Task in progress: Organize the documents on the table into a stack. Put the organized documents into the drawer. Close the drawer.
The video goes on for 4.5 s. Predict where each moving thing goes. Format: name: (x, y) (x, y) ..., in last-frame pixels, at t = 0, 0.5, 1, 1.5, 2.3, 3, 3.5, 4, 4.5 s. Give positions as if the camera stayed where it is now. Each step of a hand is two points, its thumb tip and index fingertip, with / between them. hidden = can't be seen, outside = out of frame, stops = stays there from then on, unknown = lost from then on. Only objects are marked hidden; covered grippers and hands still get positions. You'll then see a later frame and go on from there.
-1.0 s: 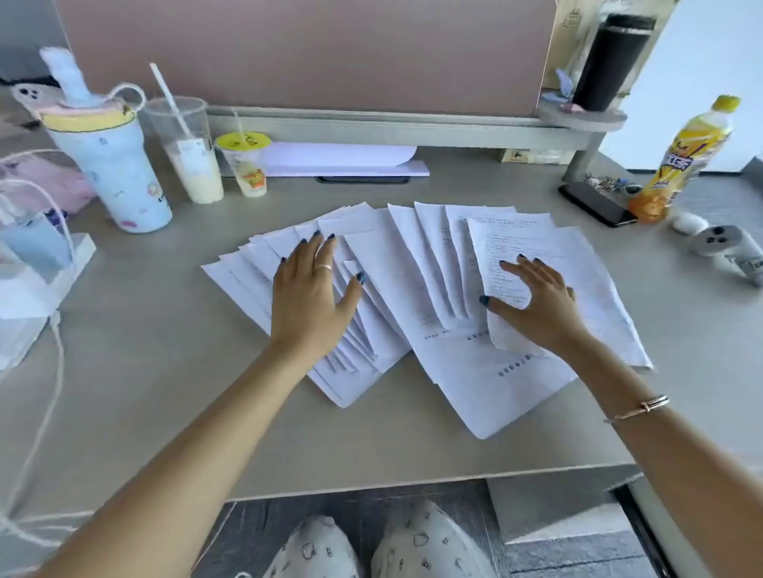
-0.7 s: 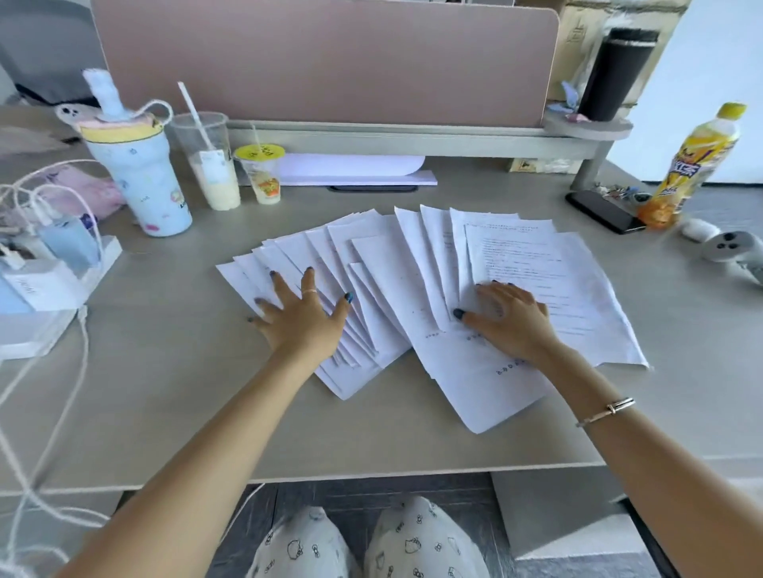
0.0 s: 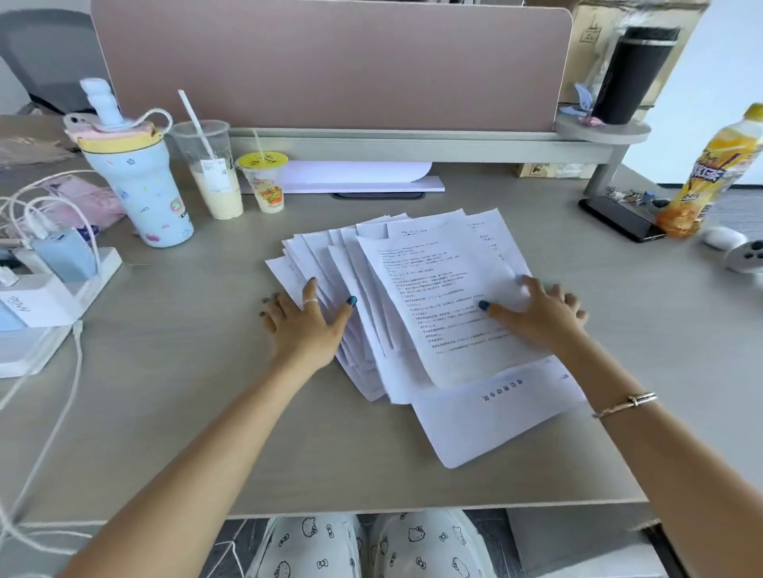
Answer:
stack of printed white documents: (432, 316) (413, 316) (440, 149) (440, 200) (541, 242) outside outside outside outside
left hand: (347, 300)/(306, 280) (368, 294)/(348, 246) (395, 158)/(348, 105) (394, 256)/(368, 225) (492, 276)/(487, 255) outside outside outside outside
right hand: (482, 305)/(519, 281) (430, 310)/(463, 273) (475, 180)/(494, 165) (463, 259)/(483, 230) (603, 280)/(596, 274) outside outside outside outside

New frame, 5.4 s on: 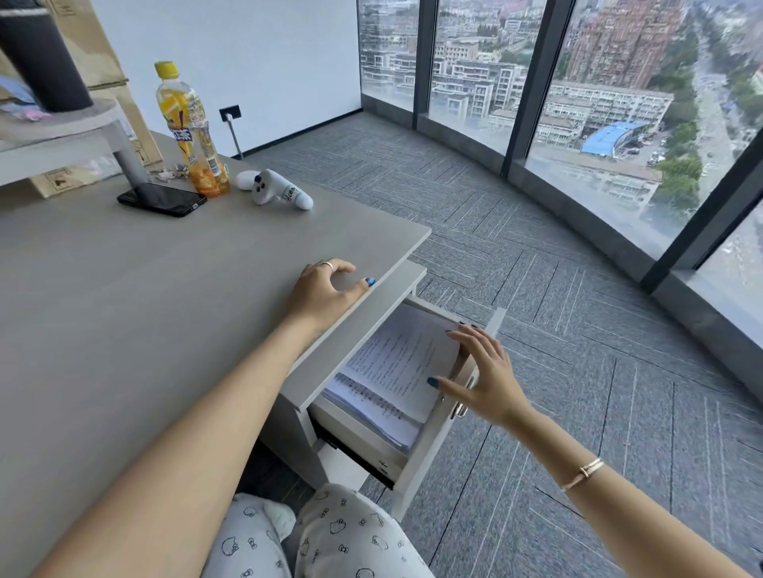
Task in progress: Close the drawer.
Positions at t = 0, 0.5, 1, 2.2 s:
light gray desk drawer: (411, 393) (398, 388) (372, 360) (362, 365)
left hand: (368, 280)/(354, 269) (368, 278)/(355, 270) (367, 275)/(351, 262) (346, 288)/(339, 277)
right hand: (432, 378)/(447, 329) (418, 406)/(445, 325) (352, 378)/(397, 321) (362, 360)/(383, 313)

